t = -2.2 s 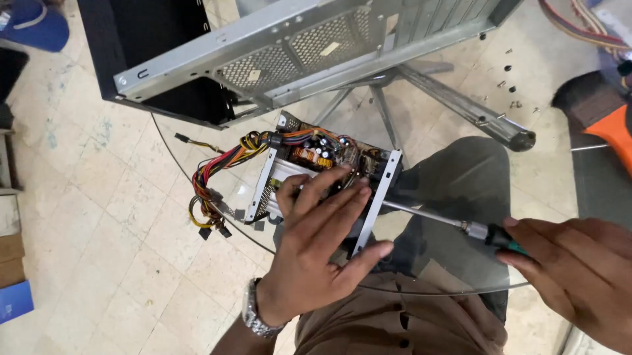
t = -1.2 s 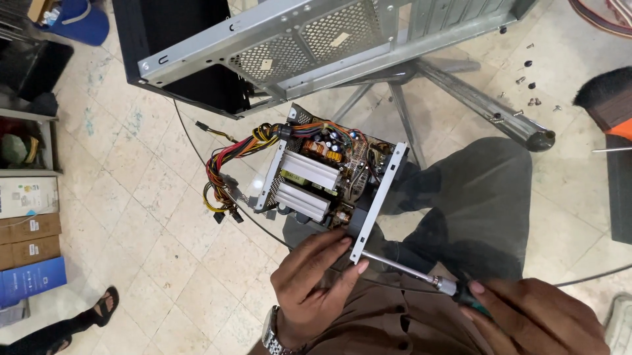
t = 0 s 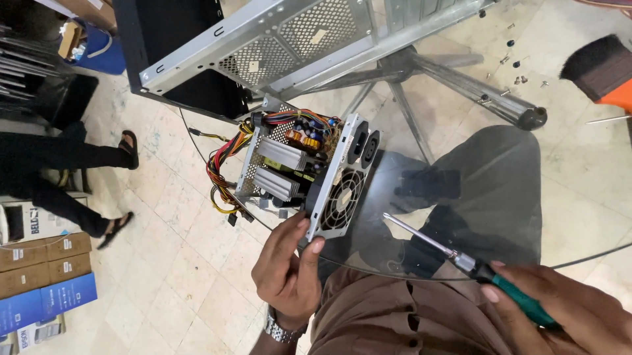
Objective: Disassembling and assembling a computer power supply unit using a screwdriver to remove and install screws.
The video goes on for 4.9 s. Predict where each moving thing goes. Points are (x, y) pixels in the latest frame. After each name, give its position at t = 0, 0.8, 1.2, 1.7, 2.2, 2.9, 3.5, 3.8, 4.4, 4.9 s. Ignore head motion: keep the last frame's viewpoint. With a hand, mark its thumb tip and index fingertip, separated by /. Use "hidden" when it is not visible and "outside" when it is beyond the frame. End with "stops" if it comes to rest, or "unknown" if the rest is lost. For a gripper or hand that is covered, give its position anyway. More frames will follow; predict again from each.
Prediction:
open power supply unit: (308, 170) (295, 165) (278, 157) (286, 163) (283, 172) (280, 170) (280, 170) (279, 178) stops
green-handled screwdriver: (465, 263) (461, 262) (452, 265) (436, 272) (442, 211) (336, 143) (332, 147) (380, 164) (506, 197) outside
left hand: (320, 240)/(305, 225) (332, 227)/(299, 210) (265, 223)/(224, 202) (296, 231)/(253, 212) (310, 246)/(295, 221) (302, 219)/(317, 189) (304, 221)/(311, 189) (276, 255)/(283, 220) (443, 226)/(431, 219) (460, 164)/(457, 151)
right hand: (488, 296)/(489, 257) (482, 286)/(489, 262) (470, 293)/(471, 264) (457, 294)/(458, 273) (445, 245)/(464, 217) (342, 176)/(341, 136) (341, 176)/(338, 133) (384, 191)/(389, 152) unknown

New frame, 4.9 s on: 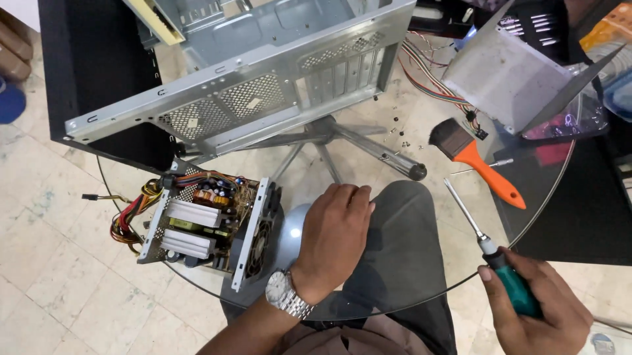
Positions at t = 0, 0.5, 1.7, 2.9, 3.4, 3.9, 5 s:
green-handled screwdriver: (488, 247) (447, 247) (455, 243) (440, 288) (427, 294) (423, 308) (333, 301)
small silver screw: hidden hidden hidden (377, 236) (355, 249) (346, 287) (258, 279)
left hand: (372, 203)/(369, 193) (372, 164)/(384, 153) (384, 179)/(383, 180) (366, 235)/(375, 233) (350, 246)/(356, 241) (333, 282)/(335, 275) (245, 282)/(228, 269)
right hand: (480, 269)/(502, 256) (450, 271)/(467, 261) (455, 262)/(473, 253) (446, 306)/(457, 290) (436, 321)/(440, 291) (437, 322)/(429, 301) (348, 307)/(348, 293)

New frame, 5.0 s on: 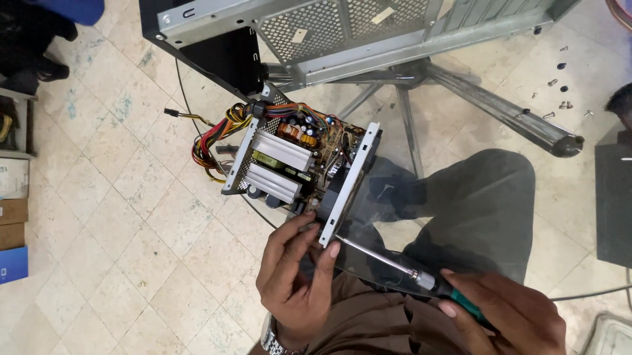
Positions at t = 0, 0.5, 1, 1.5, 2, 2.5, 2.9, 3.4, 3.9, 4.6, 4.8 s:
open power supply unit: (301, 166) (301, 168) (297, 166) (297, 166) (296, 166) (295, 165) (294, 165) (292, 160) (288, 161) (292, 158) (292, 158)
green-handled screwdriver: (425, 281) (422, 279) (435, 284) (453, 277) (453, 286) (436, 270) (433, 267) (427, 270) (423, 261) (597, 203) (608, 192)
small silver screw: (338, 238) (338, 237) (355, 240) (367, 244) (372, 244) (357, 239) (355, 236) (352, 232) (346, 228) hidden hidden
left hand: (334, 244)/(316, 226) (331, 244)/(316, 226) (324, 241)/(311, 224) (326, 242)/(304, 219) (325, 241)/(303, 219) (325, 242)/(307, 221) (323, 240)/(306, 221) (321, 239)/(306, 220) (319, 242)/(307, 222) (386, 264)/(368, 252) (416, 267)/(409, 255)
right hand: (445, 294)/(446, 277) (443, 302)/(443, 277) (444, 304)/(455, 296) (497, 293)/(473, 284) (462, 311)/(455, 277) (448, 291)/(446, 273) (449, 293)/(451, 264) (435, 296)/(433, 261) (435, 293)/(426, 249) (597, 231)/(624, 214) (604, 220)/outside

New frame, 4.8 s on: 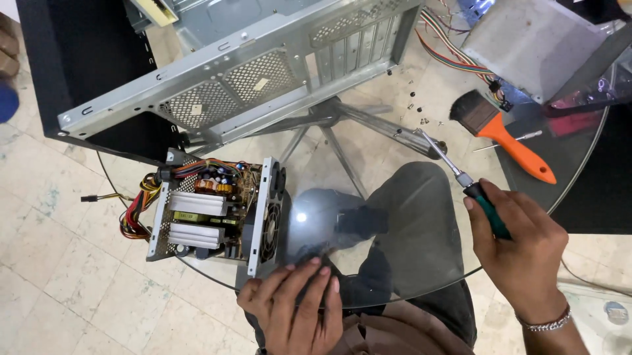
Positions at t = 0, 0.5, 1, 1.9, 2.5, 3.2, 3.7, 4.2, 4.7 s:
open power supply unit: (217, 210) (217, 210) (217, 210) (217, 210) (217, 210) (209, 215) (211, 218) (211, 225) (214, 229)
green-handled screwdriver: (464, 180) (459, 210) (423, 276) (425, 301) (376, 283) (343, 285) (339, 285) (348, 284) (364, 291)
small silver screw: (419, 131) (405, 157) (346, 239) (340, 286) (303, 260) (269, 263) (266, 266) (277, 273) (293, 275)
left hand: (335, 279)/(331, 271) (352, 274)/(354, 258) (342, 247)/(351, 232) (325, 289)/(338, 280) (273, 278)/(237, 273) (243, 272)/(233, 263) (247, 279)/(226, 264) (250, 289)/(230, 275) (249, 292)/(236, 283)
right hand: (469, 202)/(481, 185) (467, 234)/(480, 215) (437, 295)/(434, 272) (447, 307)/(428, 288) (391, 306)/(384, 275) (364, 309)/(356, 274) (358, 310)/(352, 276) (365, 310)/(360, 285) (380, 307)/(381, 303)

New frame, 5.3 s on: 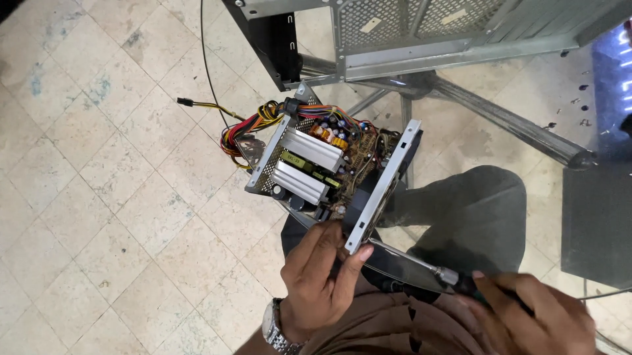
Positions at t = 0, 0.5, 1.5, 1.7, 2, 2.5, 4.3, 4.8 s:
green-handled screwdriver: (447, 276) (444, 282) (440, 282) (437, 278) (431, 279) (450, 275) outside (580, 291)
small silver screw: hidden hidden hidden hidden hidden hidden (601, 95) (485, 240)
left hand: (367, 249)/(350, 236) (368, 253)/(353, 237) (366, 254)/(350, 234) (366, 253)/(350, 230) (365, 250)/(347, 234) (370, 251)/(352, 228) (303, 285)/(314, 273) (477, 249)/(508, 238)
right hand: (462, 310)/(469, 280) (467, 304)/(463, 294) (455, 316)/(456, 278) (451, 315)/(442, 267) (441, 312)/(437, 264) (456, 303)/(465, 267) outside (590, 316)/(586, 280)

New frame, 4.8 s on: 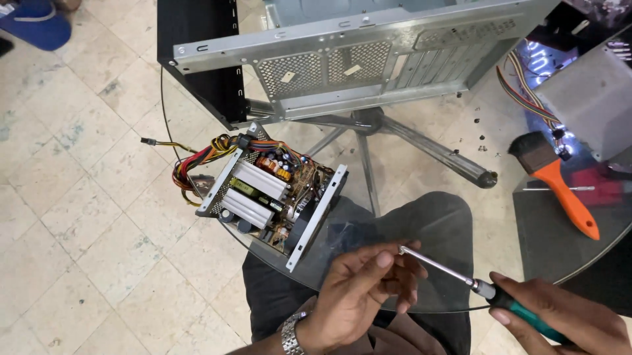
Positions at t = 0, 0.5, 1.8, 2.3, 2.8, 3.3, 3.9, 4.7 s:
green-handled screwdriver: (483, 289) (463, 288) (417, 276) (402, 272) (390, 274) stops
small silver screw: (402, 249) (379, 249) (350, 227) (337, 228) (318, 229) (321, 228) (328, 235) (329, 234)
left hand: (388, 256)/(416, 245) (371, 243)/(391, 246) (330, 252)/(292, 216) (307, 238)/(294, 210) (282, 238)/(274, 211) (291, 242)/(284, 215) (293, 251)/(285, 220) (298, 256)/(287, 223)
right hand: (491, 311)/(487, 279) (475, 309)/(473, 277) (432, 299)/(428, 263) (415, 299)/(414, 263) (406, 303)/(402, 267) (407, 304)/(407, 272) (394, 306)/(406, 272) (401, 299)/(398, 270)

